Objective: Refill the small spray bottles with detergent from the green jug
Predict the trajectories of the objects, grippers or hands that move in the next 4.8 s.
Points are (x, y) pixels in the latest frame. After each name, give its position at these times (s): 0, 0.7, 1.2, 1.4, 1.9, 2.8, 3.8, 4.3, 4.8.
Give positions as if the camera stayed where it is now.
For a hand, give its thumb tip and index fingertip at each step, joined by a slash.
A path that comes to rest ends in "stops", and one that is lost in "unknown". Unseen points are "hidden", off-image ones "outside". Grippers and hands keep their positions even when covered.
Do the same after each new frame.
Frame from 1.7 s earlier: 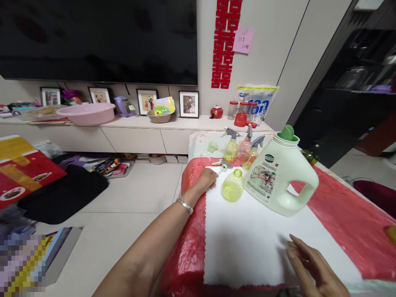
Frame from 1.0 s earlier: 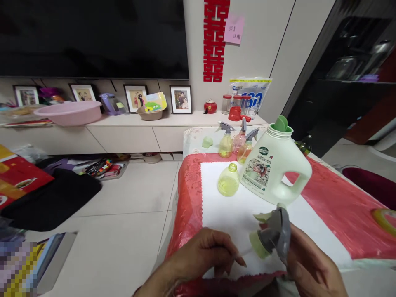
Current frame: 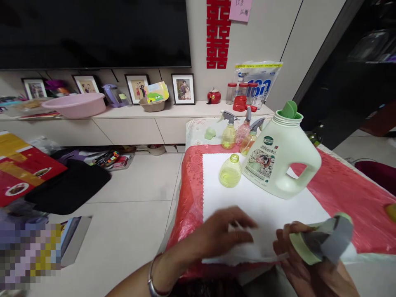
yellow translucent spray bottle: (230, 172) (228, 174) (238, 201) (240, 203) stops
grey spray head with green nozzle: (323, 240) (388, 273) (376, 212) (370, 181) (340, 163) (254, 182) (256, 184) (259, 188) (258, 189)
left hand: (253, 235)/(254, 225) (237, 181)/(227, 163) (246, 223)/(236, 186) (246, 223)/(236, 187) (246, 223)/(236, 188) (247, 223)/(239, 187) (237, 192)/(242, 185) (241, 194)/(242, 188) (236, 193)/(239, 188)
right hand: (313, 255)/(288, 228) (365, 270)/(334, 245) unknown

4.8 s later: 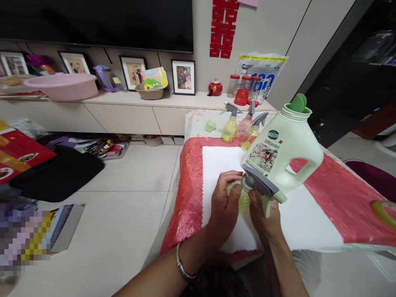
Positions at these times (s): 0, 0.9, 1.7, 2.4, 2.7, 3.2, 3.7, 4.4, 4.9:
grey spray head with green nozzle: (260, 182) (255, 183) (248, 180) (248, 178) (250, 178) (251, 176) (252, 177) stops
left hand: (239, 184)/(242, 180) (242, 186)/(243, 181) (242, 188)/(241, 178) (245, 191)/(240, 176) (245, 189)/(241, 178) (241, 188)/(240, 179) (239, 188)/(241, 181) (239, 187)/(242, 180) (242, 189)/(241, 180)

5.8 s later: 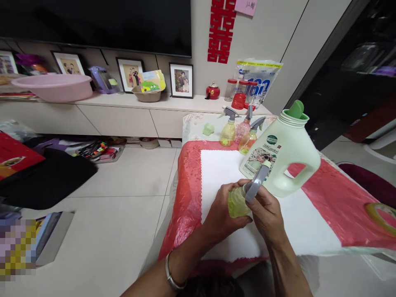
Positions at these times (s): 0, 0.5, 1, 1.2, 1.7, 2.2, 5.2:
yellow translucent spray bottle: (239, 203) (238, 201) (241, 204) (247, 204) (264, 218) (311, 237) (324, 148)
grey spray head with green nozzle: (256, 184) (255, 183) (259, 186) (284, 184) (312, 182) outside (335, 134)
right hand: (246, 195)/(241, 184) (244, 193)/(240, 183) (248, 195)/(243, 185) (264, 195)/(262, 183) (277, 244)/(260, 188) (330, 261)/(318, 203) unknown

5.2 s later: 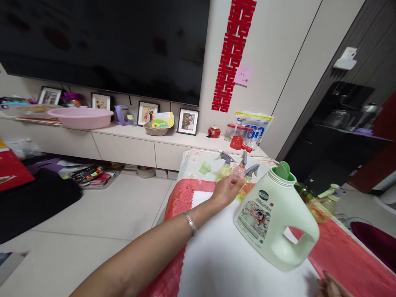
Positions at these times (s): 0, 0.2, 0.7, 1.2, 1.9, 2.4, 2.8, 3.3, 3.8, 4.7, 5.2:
yellow translucent spray bottle: (245, 189) (245, 189) (245, 186) (228, 200) (222, 270) (225, 275) (226, 276) (227, 273) (228, 275) (226, 272) (227, 270)
grey spray head with grey nozzle: (251, 172) (251, 172) (249, 170) (227, 168) (241, 250) (238, 249) (239, 249) (234, 247) (232, 250) (241, 256) (246, 253)
left hand: (240, 185)/(241, 183) (248, 184)/(247, 176) (251, 178)/(249, 173) (229, 180)/(227, 177) (235, 267)/(231, 251) (247, 284)/(235, 249) (247, 283)/(235, 257) (247, 293)/(234, 252) (251, 291)/(239, 258) (245, 288)/(232, 251) (243, 291)/(232, 248)

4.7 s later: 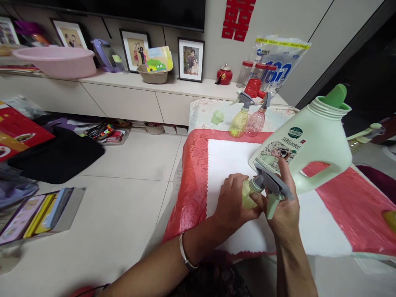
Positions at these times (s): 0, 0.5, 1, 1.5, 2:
grey spray head with grey nozzle: (271, 181) (273, 181) (272, 178) (281, 174) (368, 118)
right hand: (252, 191)/(281, 158) (252, 190)/(273, 162) (252, 191)/(272, 161) (268, 184)/(270, 161) (332, 126)/(377, 89)

